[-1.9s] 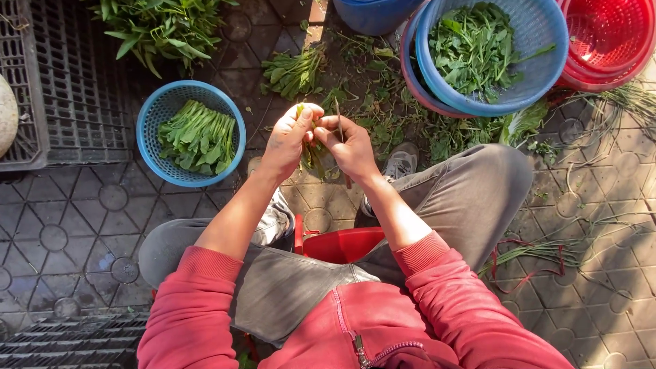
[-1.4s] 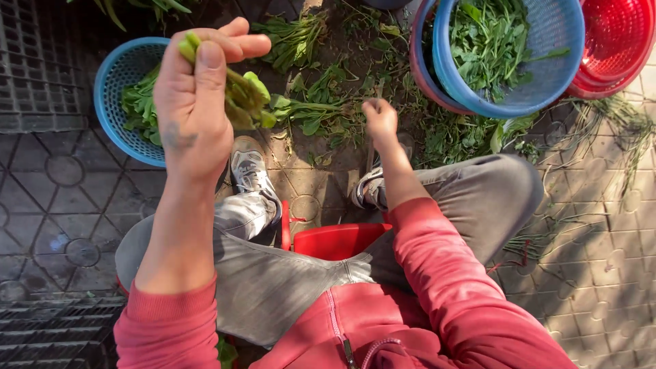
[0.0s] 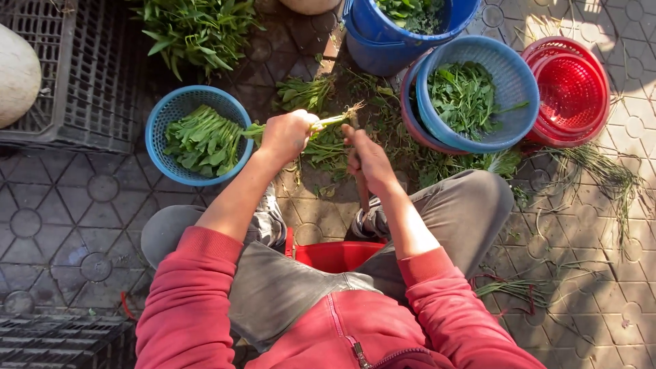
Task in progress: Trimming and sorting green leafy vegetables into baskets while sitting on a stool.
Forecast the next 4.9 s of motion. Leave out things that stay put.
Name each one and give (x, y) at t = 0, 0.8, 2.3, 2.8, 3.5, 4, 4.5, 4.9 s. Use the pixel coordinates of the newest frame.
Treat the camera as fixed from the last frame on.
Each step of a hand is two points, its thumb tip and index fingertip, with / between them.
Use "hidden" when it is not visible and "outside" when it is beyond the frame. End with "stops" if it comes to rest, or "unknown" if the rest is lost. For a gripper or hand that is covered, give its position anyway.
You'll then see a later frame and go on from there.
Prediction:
knife with wooden handle: (360, 166) (351, 181) hidden (339, 167) (335, 180) (365, 134) (365, 138) (362, 130)
bunch of leafy green stalks: (287, 129) (296, 141) (302, 171) (309, 158) (311, 160) (319, 169) (319, 175) (315, 162)
left hand: (313, 130)/(308, 135) (319, 140)/(314, 150) (325, 158)/(322, 168) (322, 128)/(320, 130) (320, 126)/(325, 123) (335, 143)/(342, 148) (338, 151)/(340, 160) (348, 152)/(345, 150)
right hand: (364, 130)/(345, 128) (339, 139)/(334, 136) (331, 148)/(330, 149) (312, 156)/(320, 148) (303, 167)/(309, 158) (358, 127)/(336, 115) (340, 128)/(336, 133) (335, 135)/(333, 128)

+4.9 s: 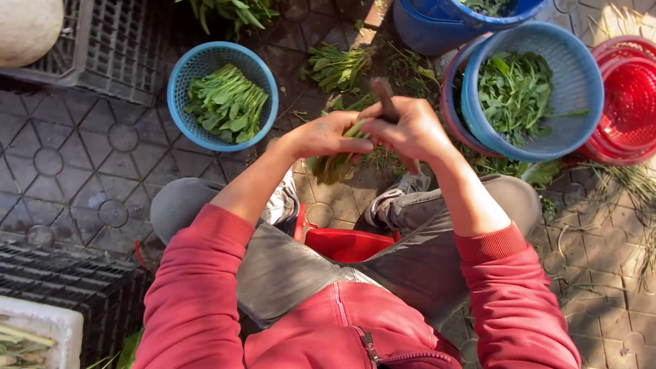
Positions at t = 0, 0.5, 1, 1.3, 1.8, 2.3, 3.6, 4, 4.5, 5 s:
knife with wooden handle: (396, 125) (398, 88) (431, 118) (426, 130) (417, 139) (413, 140) (375, 134) (400, 146) (381, 163) (377, 146)
bunch of leafy green stalks: (338, 152) (341, 85) (196, 77) (217, 77) (221, 88) (215, 84) hidden hidden hidden hidden
small leafy green sprig: hidden hidden hidden hidden hidden hidden (345, 131) (364, 132) (344, 142) (344, 146)
left hand: (376, 148)/(373, 144) (347, 99)/(341, 79) (199, 88)/(189, 82) (223, 82)/(213, 74) (232, 90)/(220, 78) (209, 79)/(207, 72) (209, 114)/(198, 84) (368, 139)/(361, 131) (360, 123)/(361, 134) (369, 127)/(365, 140)
right hand: (365, 126)/(364, 118) (370, 65)/(370, 57) (406, 97)/(401, 94) (403, 114)/(400, 109) (394, 126)/(391, 122) (396, 121)/(389, 124) (362, 141)/(363, 140) (378, 129)/(378, 128) (378, 126)/(372, 110) (380, 122)/(372, 116)

